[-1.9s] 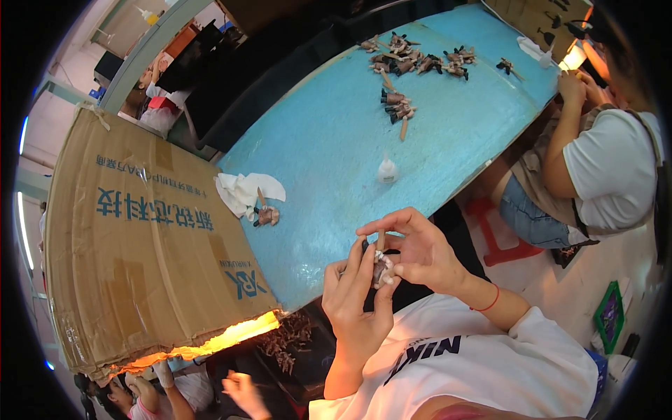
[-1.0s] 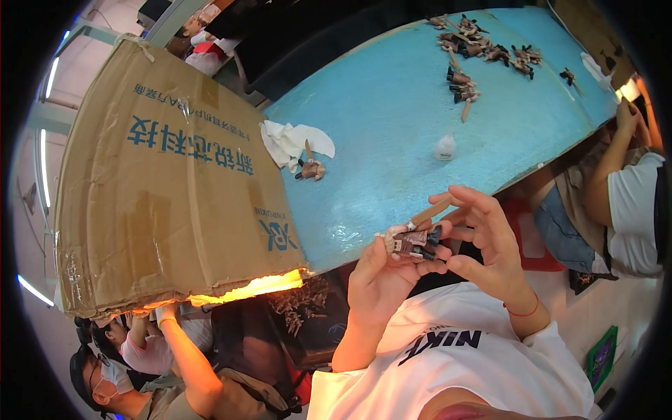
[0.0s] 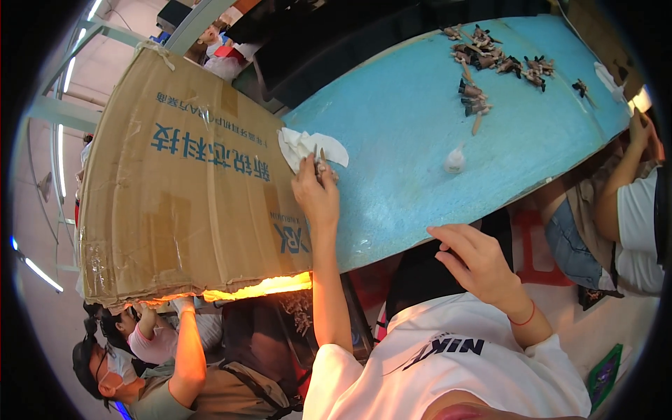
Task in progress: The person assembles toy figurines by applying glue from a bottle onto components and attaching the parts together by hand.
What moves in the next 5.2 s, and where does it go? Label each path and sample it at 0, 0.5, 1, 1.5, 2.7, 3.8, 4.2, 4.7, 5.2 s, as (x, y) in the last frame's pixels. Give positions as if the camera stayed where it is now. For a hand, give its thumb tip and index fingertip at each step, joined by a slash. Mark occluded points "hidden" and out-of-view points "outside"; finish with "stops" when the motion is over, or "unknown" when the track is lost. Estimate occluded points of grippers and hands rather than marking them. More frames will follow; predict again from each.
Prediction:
brown toy figurine with sword: (320, 168) (328, 175) (358, 205) (360, 209) hidden hidden hidden hidden hidden
brown toy figurine with sword: (330, 174) (333, 179) (349, 191) (347, 188) hidden hidden hidden hidden hidden
brown toy figurine with sword: (477, 106) (477, 106) (477, 106) (477, 106) (477, 106) (504, 177) (502, 150) (515, 161) (505, 183)
black plastic bin: (336, 50) (336, 50) (333, 47) (333, 67) (352, 68) stops
left hand: (327, 173)/(313, 157) (335, 180)/(322, 160) (365, 205)/(349, 187) (369, 209)/(347, 189) (407, 213)/(414, 217) (456, 238)/(461, 224) (399, 283)/(397, 281) (276, 241)/(275, 236) (273, 224)/(263, 218)
right hand: (441, 258)/(434, 232) (455, 248)/(444, 237) (371, 43)/(349, 35) (394, 49)/(384, 49) (492, 118)/(489, 102) (500, 170)/(492, 150) (501, 150)/(499, 132) (517, 160)/(514, 142) (508, 182)/(504, 163)

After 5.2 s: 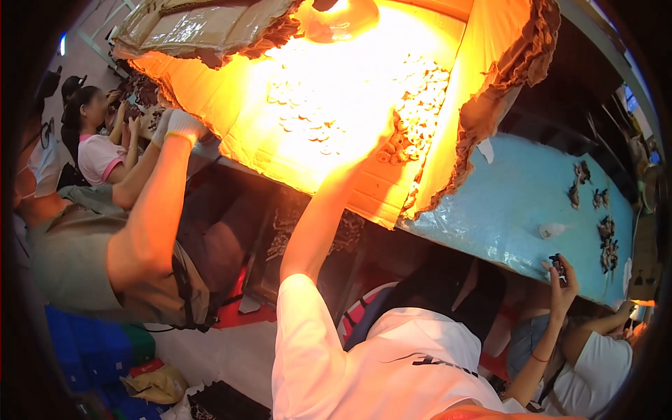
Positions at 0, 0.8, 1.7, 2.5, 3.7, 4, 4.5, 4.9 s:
brown toy figurine with sword: (558, 270) (543, 271) (540, 280) (508, 261) (510, 273) (509, 265) (518, 281) (522, 287)
white glue bottle: (551, 231) (551, 231) (551, 231) (557, 262) (555, 282) (559, 293) (567, 334) (565, 344)
small tan figurine part: hidden hidden (510, 231) (495, 227) stops
left hand: (365, 140)/(360, 125) (331, 138)/(319, 134) (508, 294)/(536, 239) (504, 269)/(503, 257) (504, 268)/(507, 258) (513, 264)/(511, 251) (513, 286)/(522, 278) (513, 292)/(529, 273)
right hand: (554, 271)/(560, 258) (536, 275)/(545, 261) (532, 279)/(538, 265) (554, 265)/(556, 258) (554, 283)/(554, 270) (567, 298)/(559, 285) (561, 334)/(562, 326) (547, 347)/(567, 336)

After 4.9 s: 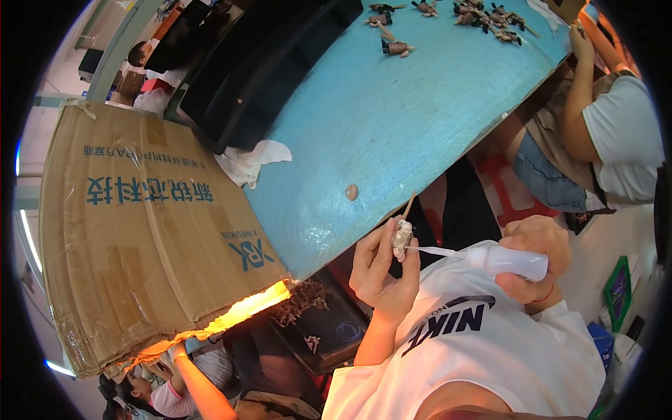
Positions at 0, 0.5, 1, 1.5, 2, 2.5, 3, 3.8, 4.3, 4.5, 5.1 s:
brown toy figurine with sword: (401, 238) (402, 240) (403, 241) (401, 244) (401, 246) (399, 249) (400, 250) (399, 250) (399, 251) (393, 252) (323, 249)
white glue bottle: (506, 261) (494, 265) (495, 265) (497, 269) (500, 263) (505, 263) (509, 267) (499, 271) (499, 273) (504, 253) (401, 121)
right hand: (487, 276)/(504, 242) (476, 283)/(496, 247) (475, 285)/(495, 250) (474, 288)/(494, 255) (479, 282)/(499, 247) (479, 287)/(504, 249) (489, 298)/(507, 253) (475, 302)/(495, 262) (475, 299)/(492, 267) (488, 278)/(504, 243) (404, 131)/(404, 113)

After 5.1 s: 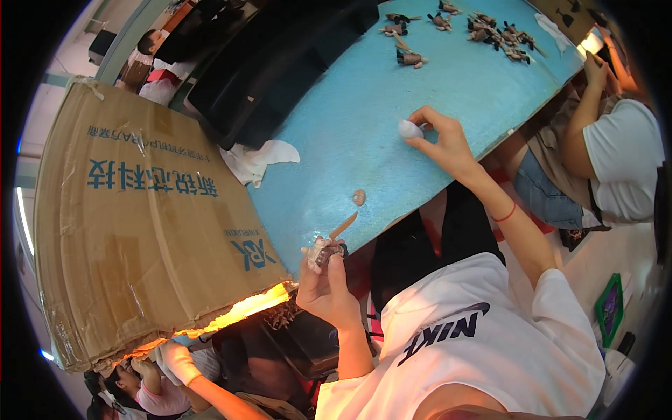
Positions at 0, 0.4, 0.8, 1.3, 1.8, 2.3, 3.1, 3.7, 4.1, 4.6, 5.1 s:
brown toy figurine with sword: (328, 253) (316, 252) (336, 249) (355, 249) (362, 246) (359, 242) (378, 250) (368, 245) (364, 238) (367, 250) (373, 251)
small tan figurine part: (359, 197) (350, 201) (364, 233) (364, 251) (365, 248) (365, 248) (381, 256) (367, 254) hidden hidden hidden
left hand: (334, 258)/(326, 244) (320, 255)/(310, 244) (342, 249)/(320, 239) (356, 255)/(338, 241) (360, 253)/(347, 237) (368, 257)/(351, 230) (381, 263)/(370, 237) (375, 262)/(355, 228) (340, 264)/(362, 222) (332, 256)/(359, 241) (372, 280)/(371, 226)
right hand: (411, 141)/(413, 123) (382, 193)/(370, 184) (381, 219)/(371, 220) (377, 244)/(372, 238) (378, 242)/(380, 235) (383, 244)/(380, 238) (390, 254)/(363, 203) (386, 249)/(365, 195) (388, 255)/(375, 219) (391, 255)/(381, 231) (422, 257)/(423, 219)

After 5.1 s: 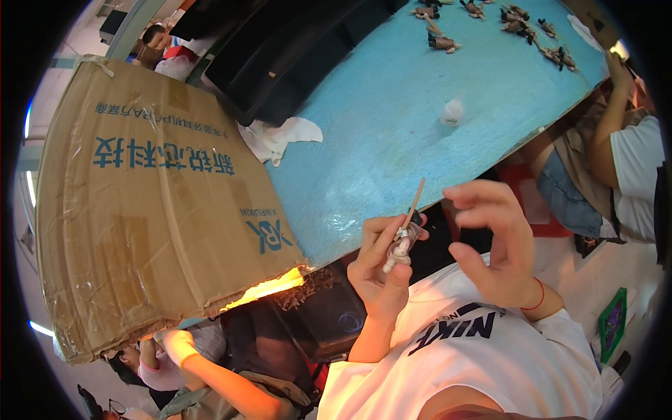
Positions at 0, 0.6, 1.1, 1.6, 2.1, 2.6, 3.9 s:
brown toy figurine with sword: (402, 244) (416, 252) (424, 250) (429, 244) (421, 244) (416, 243) (418, 239)
left hand: (398, 275)/(401, 216) (443, 266)/(409, 224) (442, 259)/(419, 221) (440, 252)/(426, 213) (432, 253)/(419, 215) (413, 271)/(405, 212) (377, 237)/(405, 220)
right hand: (451, 254)/(459, 214) (430, 264)/(422, 177) (438, 258)/(431, 169) (443, 245)/(436, 158) (435, 250)/(433, 155) (449, 251)/(459, 153) (449, 262)/(449, 189)

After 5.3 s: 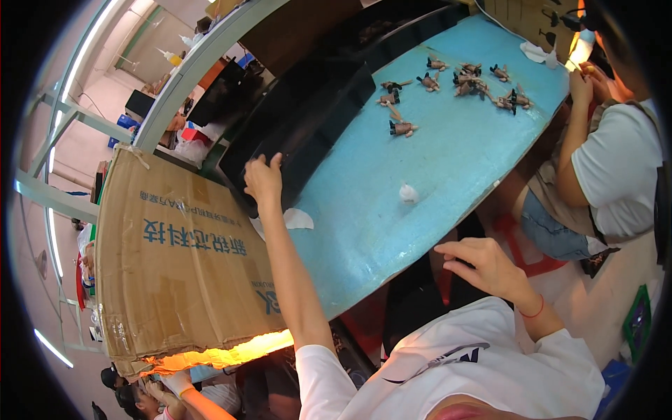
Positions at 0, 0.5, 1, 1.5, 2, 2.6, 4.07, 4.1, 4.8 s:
brown toy figurine with sword: (402, 128) (402, 128) (402, 128) (402, 128) (402, 128) (461, 180) (373, 292) stops
white glue bottle: (408, 194) (408, 194) (408, 194) (408, 194) (408, 194) (408, 194) (438, 302) (437, 303) (430, 311)
left hand: (274, 154)/(262, 157) (365, 342)/(357, 338) (260, 296)/(257, 293) (246, 309)/(243, 310) (347, 300)/(344, 299) (412, 274)/(404, 260) (376, 294)/(358, 291) stops
right hand: (450, 266)/(443, 251) (434, 235)/(428, 233) (405, 250)/(399, 248) (403, 266)/(397, 263) (423, 153)/(418, 144) (460, 190)/(452, 177) (436, 317)/(440, 290) (435, 319)/(439, 292) (427, 324)/(434, 299)

